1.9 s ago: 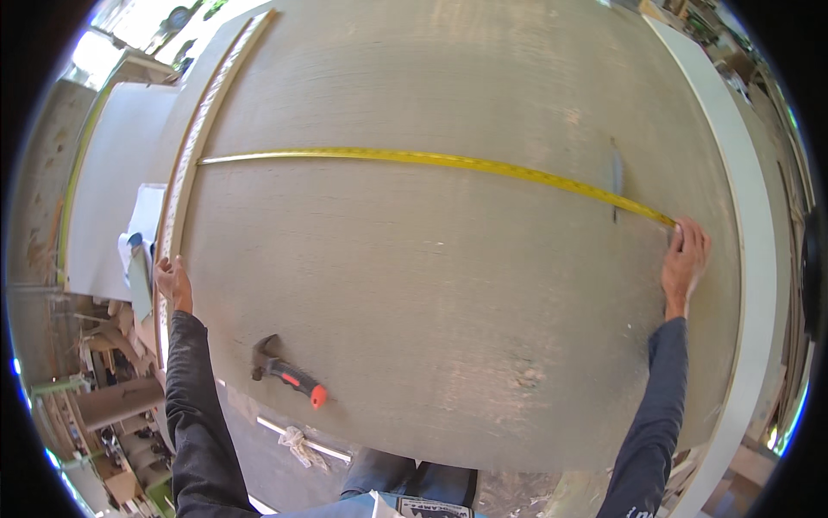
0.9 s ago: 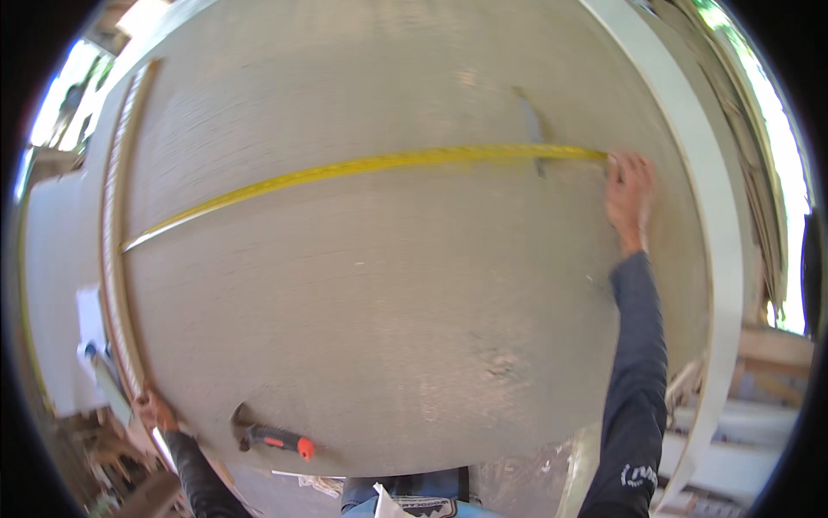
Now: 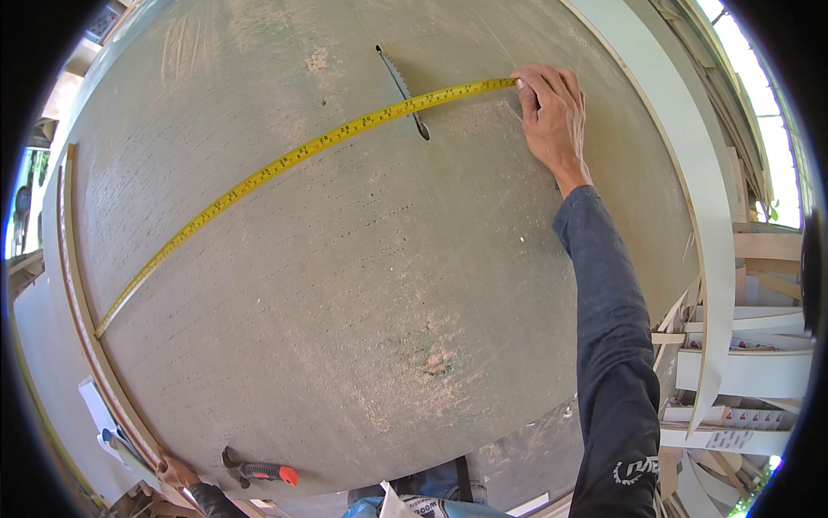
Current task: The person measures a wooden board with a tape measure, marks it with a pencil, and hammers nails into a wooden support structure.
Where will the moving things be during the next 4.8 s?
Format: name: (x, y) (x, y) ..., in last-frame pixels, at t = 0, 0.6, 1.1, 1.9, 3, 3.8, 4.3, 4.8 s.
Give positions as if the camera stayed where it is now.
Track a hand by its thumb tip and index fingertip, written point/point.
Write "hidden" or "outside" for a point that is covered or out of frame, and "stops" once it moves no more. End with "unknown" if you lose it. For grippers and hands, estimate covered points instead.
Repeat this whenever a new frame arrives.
long wooden guide fence with nail holes: (81, 324) (85, 319) (89, 320) (97, 327) (93, 343) stops
left hand: (158, 447)/(164, 463) (161, 448)/(165, 463) (164, 451)/(161, 463) (164, 435)/(171, 452) (153, 407)/(135, 409) (175, 246)/(173, 239) stops
right hand: (522, 84)/(517, 80) (524, 87)/(518, 82) (519, 89)/(514, 83) (542, 89)/(536, 79) (527, 86)/(520, 76) (520, 89)/(515, 83) (520, 90)/(514, 82) (523, 95)/(516, 85)

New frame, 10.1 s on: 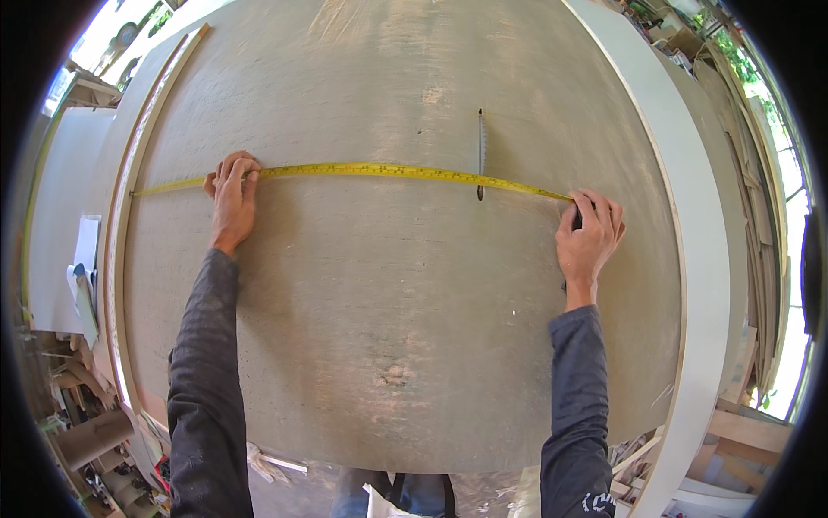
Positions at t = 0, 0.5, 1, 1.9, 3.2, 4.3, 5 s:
yellow tape measure with black case: (577, 215) (571, 213) (570, 213) (580, 226) (175, 447) hidden hidden
claw hammer with black and orange handle: (227, 397) (227, 397) (227, 397) (227, 397) (227, 397) (228, 394) (109, 326)
left hand: (253, 174)/(254, 170) (250, 173)/(250, 171) (249, 174)/(248, 173) (260, 184)/(269, 173) (160, 447)/(169, 440) (118, 310)/(110, 293) (157, 197)/(145, 179)
right hand: (575, 209)/(574, 199) (571, 208)/(571, 198) (568, 208)/(570, 197) (569, 221)/(569, 202) (165, 460)/(156, 443) (246, 408)/(260, 413) (132, 340)/(143, 330)

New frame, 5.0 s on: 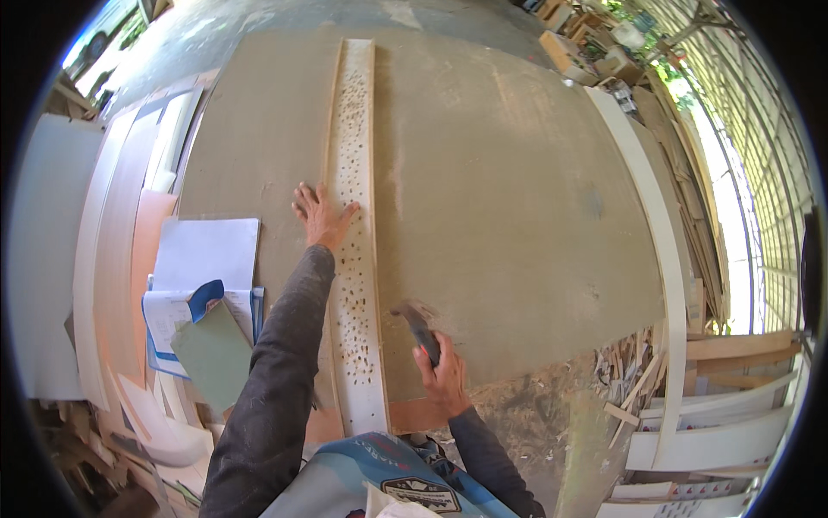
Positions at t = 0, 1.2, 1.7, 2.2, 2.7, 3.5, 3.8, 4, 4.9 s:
claw hammer with black and orange handle: (422, 333) (397, 251) (382, 172) (358, 117) (356, 102) (353, 134) (370, 232) (388, 277) (312, 340)
left hand: (357, 205)/(319, 182) (358, 207)/(322, 185) (360, 207)/(323, 184) (361, 208)/(325, 186) (362, 210)/(325, 185) (362, 209)/(328, 186) (361, 207)/(330, 185) (349, 210)/(327, 189) (368, 369)/(381, 347)
right hand: (419, 348)/(432, 332) (389, 280)/(397, 263) (384, 195)/(397, 194) (365, 129)/(381, 135) (364, 116)/(381, 121) (358, 149)/(375, 161) (379, 249)/(381, 267) (392, 288)/(386, 303) (400, 357)/(399, 343)

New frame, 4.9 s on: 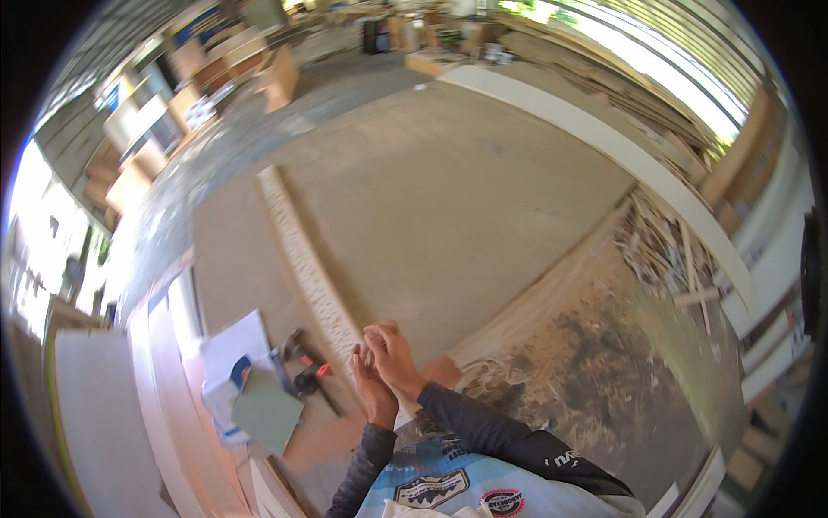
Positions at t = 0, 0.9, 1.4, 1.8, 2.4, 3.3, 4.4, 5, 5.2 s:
long white board: (615, 140) (615, 140) (615, 140) (615, 140) (701, 245) (704, 253) (711, 251) (692, 244) (682, 237)
left hand: (353, 359)/(361, 343) (522, 357)/(518, 361) (620, 286)/(615, 286) (696, 271)/(696, 268) (690, 263)/(683, 239) (688, 264)/(683, 241) (719, 305)/(721, 293) (702, 278)/(696, 262) (687, 265)/(674, 263)
right hand: (369, 337)/(368, 331) (563, 479)/(563, 478) (642, 403)/(639, 405) (691, 364)/(689, 364) (731, 321)/(730, 323) (732, 319)/(730, 320) (732, 303)/(731, 301) (725, 292)/(725, 295) (730, 293)/(726, 297)

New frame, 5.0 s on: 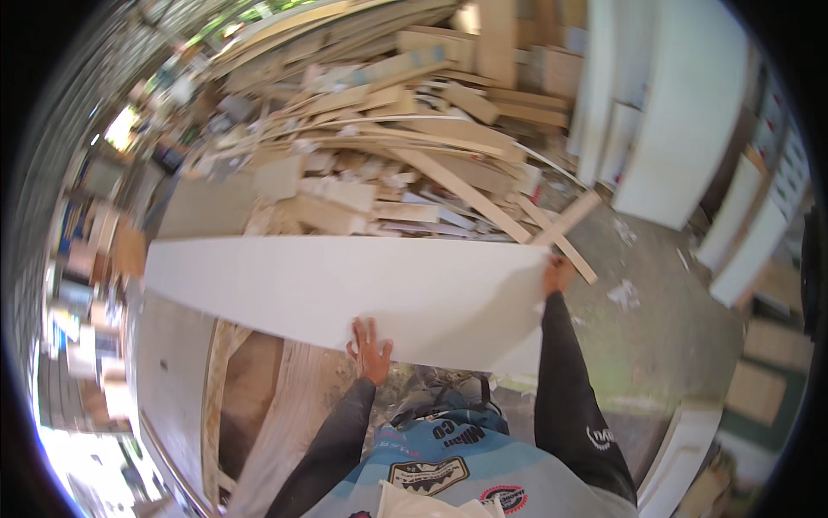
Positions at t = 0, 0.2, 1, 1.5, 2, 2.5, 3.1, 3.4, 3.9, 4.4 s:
long white board: (356, 291) (343, 287) (324, 289) (307, 335) (274, 364) (266, 324) (255, 330) (260, 318) (258, 318) (252, 315)
left hand: (396, 340)/(373, 319) (362, 331)/(344, 335) (393, 360)/(388, 360) (346, 453)/(341, 450) (358, 508)/(369, 500) (372, 504)/(377, 499) outside (302, 516)/(309, 513) (318, 502)/(323, 493) (306, 472)/(308, 463)
right hand: (556, 257)/(559, 260) (572, 249)/(571, 255) (561, 294)/(559, 299) (456, 435)/(456, 437) (372, 503)/(376, 499) (388, 359)/(389, 357) (302, 295)/(306, 299) (289, 260)/(293, 263) (295, 213)/(303, 212) (282, 212)/(293, 212)

